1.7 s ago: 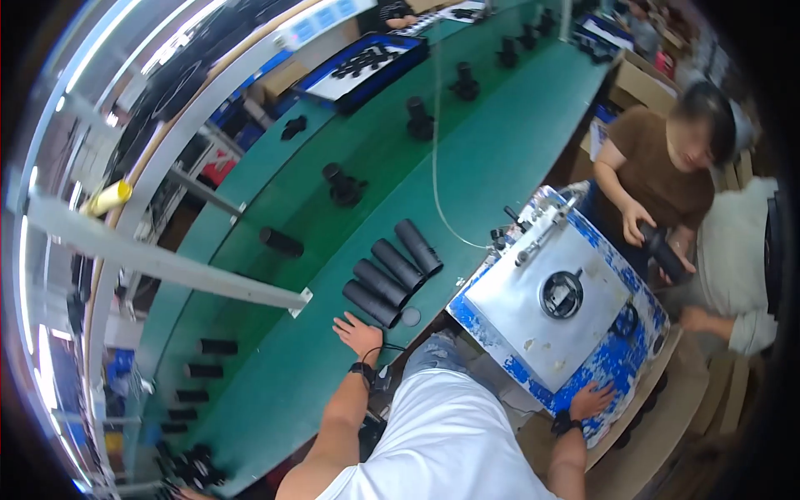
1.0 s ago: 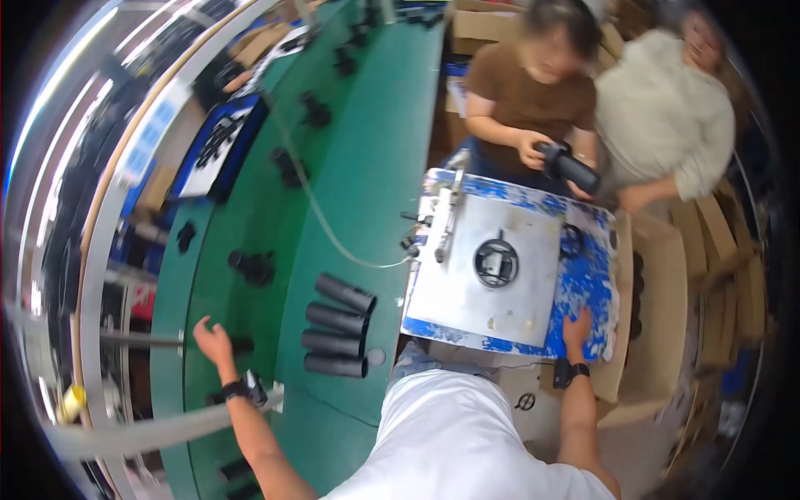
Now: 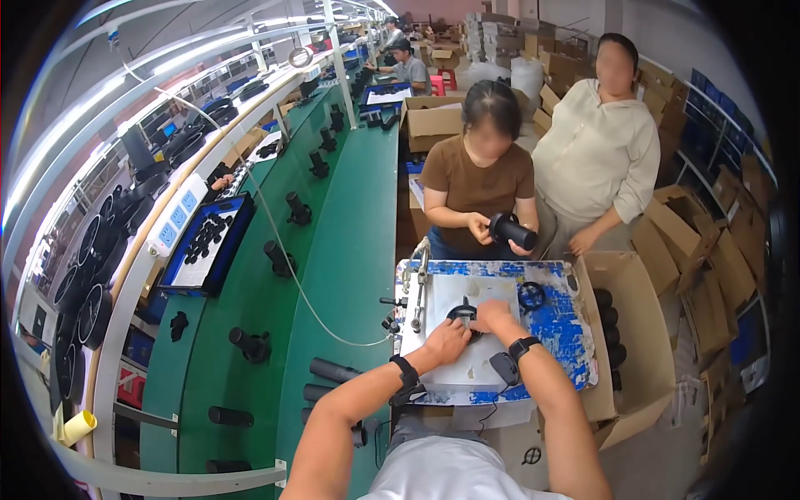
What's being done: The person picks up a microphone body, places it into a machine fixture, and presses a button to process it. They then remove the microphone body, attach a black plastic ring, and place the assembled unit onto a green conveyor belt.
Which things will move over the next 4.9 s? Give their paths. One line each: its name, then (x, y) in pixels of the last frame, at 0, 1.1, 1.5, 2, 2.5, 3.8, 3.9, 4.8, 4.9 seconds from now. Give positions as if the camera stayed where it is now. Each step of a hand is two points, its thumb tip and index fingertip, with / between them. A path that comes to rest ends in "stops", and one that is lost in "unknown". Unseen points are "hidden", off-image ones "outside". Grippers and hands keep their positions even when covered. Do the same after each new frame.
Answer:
black cylindrical microphone body: (230, 416) (230, 416) (230, 416) (230, 416) (230, 416) (375, 409) (386, 415) (396, 430) (394, 429)
left hand: (462, 345)/(465, 334) (475, 345)/(470, 331) (464, 348)/(453, 336) (473, 346)/(459, 336) (414, 375)/(411, 367) (359, 425)/(340, 399) (376, 436)/(363, 410) (383, 448)/(379, 426) (384, 448)/(379, 426)
right hand: (470, 326)/(484, 319) (470, 321)/(484, 315) (467, 320)/(480, 318) (477, 319)/(484, 314) (496, 304)/(504, 314) (507, 369)/(510, 378) (504, 369)/(508, 378) (519, 490)/outside (514, 499)/outside

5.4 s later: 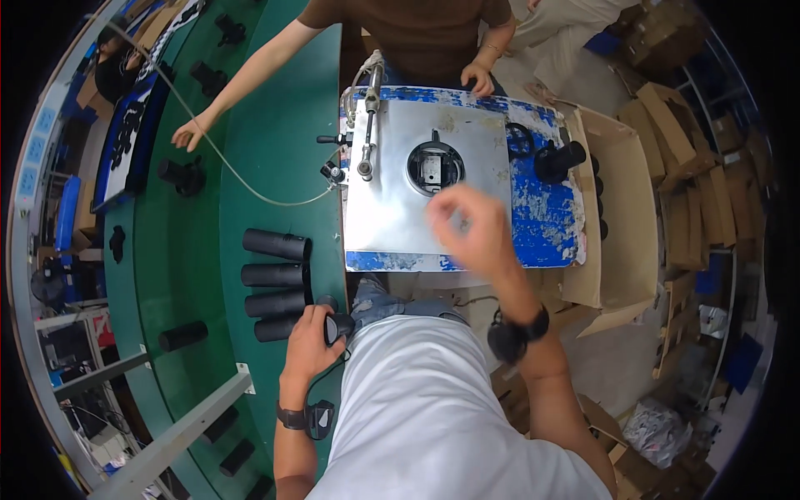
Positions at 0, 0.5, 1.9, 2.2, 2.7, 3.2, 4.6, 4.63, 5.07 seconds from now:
black cylindrical microphone body: (338, 327) (339, 324) (347, 312) (351, 306) (344, 307) (320, 289) (337, 262) (337, 263) (351, 262)
left hand: (342, 339)/(330, 314) (343, 332)/(331, 311) (361, 320)/(348, 292) (368, 322)/(359, 290) (362, 320)/(353, 288) (247, 243)/(278, 219) (282, 231)/(343, 209) (283, 232)/(345, 210) (315, 240)/(351, 217)
right hand: (436, 219)/(436, 210) (449, 160)/(466, 154) (454, 186)/(457, 174) (420, 160)/(412, 141) (418, 151)/(407, 141) (442, 165)/(438, 157) (389, 302)/(350, 272) (389, 308)/(351, 272) (392, 322)/(362, 271)

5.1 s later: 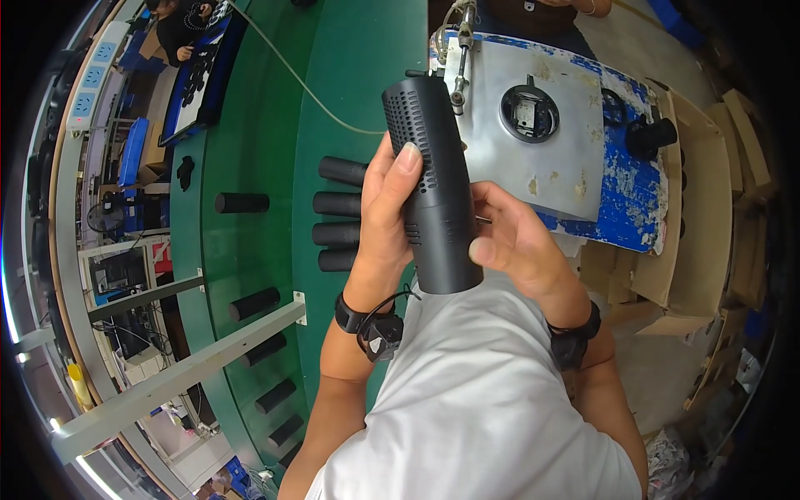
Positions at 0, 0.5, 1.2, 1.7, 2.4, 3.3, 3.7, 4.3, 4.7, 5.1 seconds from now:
black cylindrical microphone body: (435, 185) (423, 198) (426, 192) (421, 174) (468, 192) (470, 196) (473, 197) (522, 166) (527, 173) (549, 166)
left hand: (400, 147)/(440, 136) (369, 156)/(453, 128) (403, 177)/(441, 128) (385, 151)/(444, 129) (480, 191)/(474, 127) (482, 193)/(472, 134) (487, 198)/(470, 136) (493, 202)/(486, 148) (512, 245)/(506, 159) (509, 225)/(499, 154)
right hand: (473, 250)/(446, 196) (486, 269)/(426, 227) (473, 282)/(432, 216) (477, 247)/(450, 189) (482, 240)/(464, 208) (474, 238)/(460, 210) (473, 240)/(461, 210) (507, 202)/(492, 174) (513, 208)/(499, 182) (552, 184)/(531, 158)

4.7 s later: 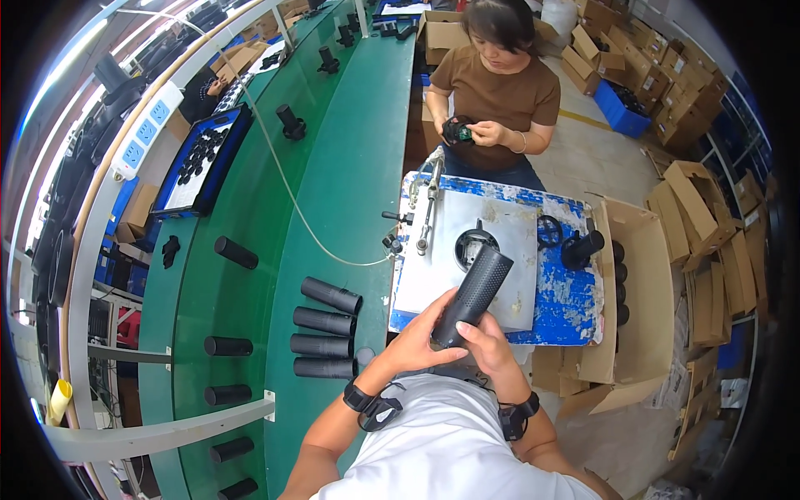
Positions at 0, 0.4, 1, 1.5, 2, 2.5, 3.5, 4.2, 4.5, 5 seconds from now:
black cylindrical microphone body: (472, 299) (490, 292) (496, 312) (503, 324) (505, 325) (497, 324) (445, 308) (425, 280) (430, 281) (405, 299)
black cylindrical microphone body: (229, 346) (229, 346) (229, 346) (229, 346) (229, 346) (229, 346) (221, 308) (243, 204) (218, 214) (188, 316)
black cylindrical microphone body: (236, 252) (236, 252) (236, 252) (236, 252) (236, 252) (236, 252) (236, 252) (203, 212) (193, 198) (306, 266)
left hand: (462, 353)/(457, 289) (459, 338)/(452, 286) (455, 344)/(450, 302) (456, 361)/(450, 307) (455, 367)/(453, 312) (456, 369)/(456, 315) (235, 297)/(220, 305) (269, 198)/(254, 198) (234, 206)/(224, 212) (206, 289)/(261, 267)
right hand: (461, 326)/(452, 307) (491, 305)/(476, 287) (494, 329)/(483, 291) (524, 347)/(507, 291) (525, 355)/(514, 292) (522, 351)/(517, 291) (467, 305)/(449, 267) (427, 279)/(421, 259) (432, 278)/(426, 260) (423, 293)/(389, 267)

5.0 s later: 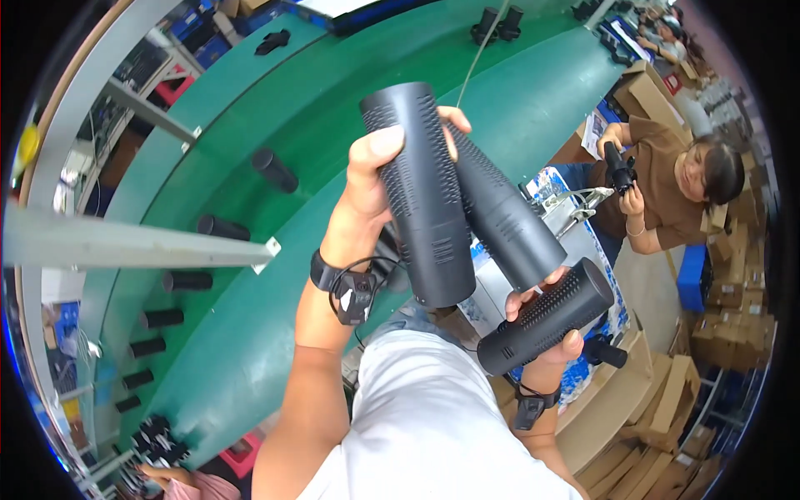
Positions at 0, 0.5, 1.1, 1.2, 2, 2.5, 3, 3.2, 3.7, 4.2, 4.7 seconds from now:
black cylindrical microphone body: (545, 317) (542, 367) (507, 389) (502, 386) (552, 345) (524, 360) (540, 350) (547, 345) (544, 347) (530, 339) (530, 334)
black cylindrical microphone body: (421, 195) (423, 281) (354, 318) (351, 323) (433, 341) (456, 349) (450, 338) (446, 340) (419, 314) (413, 334) (398, 358)
black cylindrical microphone body: (502, 210) (512, 292) (446, 321) (443, 328) (500, 356) (552, 347) (523, 311) (530, 310) (528, 317) (499, 316) (487, 329)
left hand: (379, 131)/(446, 159) (386, 176)/(472, 185) (274, 293)/(383, 270) (276, 295)/(385, 271) (426, 236)/(472, 211) (417, 289)/(479, 242) (424, 270)/(466, 236) (427, 247)/(473, 230) (398, 201)/(452, 222) (405, 232)/(442, 269) (387, 277)/(431, 309)
right hand: (574, 335)/(546, 272) (579, 377)/(555, 307) (537, 398)/(498, 318) (526, 399)/(488, 315) (522, 344)/(561, 295) (572, 317)/(530, 293) (556, 331)/(567, 293) (564, 327)/(560, 292) (563, 321)/(551, 292) (557, 305)/(542, 286) (549, 303)/(541, 276)

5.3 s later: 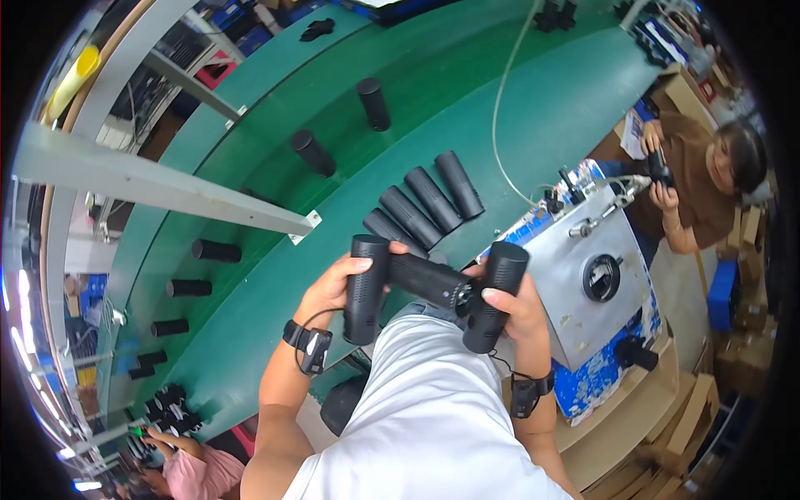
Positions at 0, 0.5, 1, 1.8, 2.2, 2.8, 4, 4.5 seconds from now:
black cylindrical microphone body: (495, 297) (415, 267) (383, 256) (381, 246) stops
black cylindrical microphone body: (365, 289) (307, 289) (328, 264) (341, 264) (349, 265) stops
black cylindrical microphone body: (428, 280) (340, 306) (359, 255) stops
black cylindrical microphone body: (374, 104) (374, 104) (374, 104) (374, 104) (374, 104) (374, 104) (500, 156) (614, 300)
left hand: (365, 260)/(399, 249) (328, 285)/(337, 278) (336, 248)/(335, 243) (359, 243)/(340, 220) (503, 253)/(511, 246) (568, 287)/(573, 273) (506, 120)/(532, 102) (585, 296)/(589, 282)
right hand: (487, 293)/(483, 261) (402, 261)/(405, 245) (366, 257)/(381, 225) (445, 265)/(444, 257) (513, 339)/(508, 341) (596, 275)/(603, 280) (607, 284)/(605, 269) (630, 310)/(629, 280)

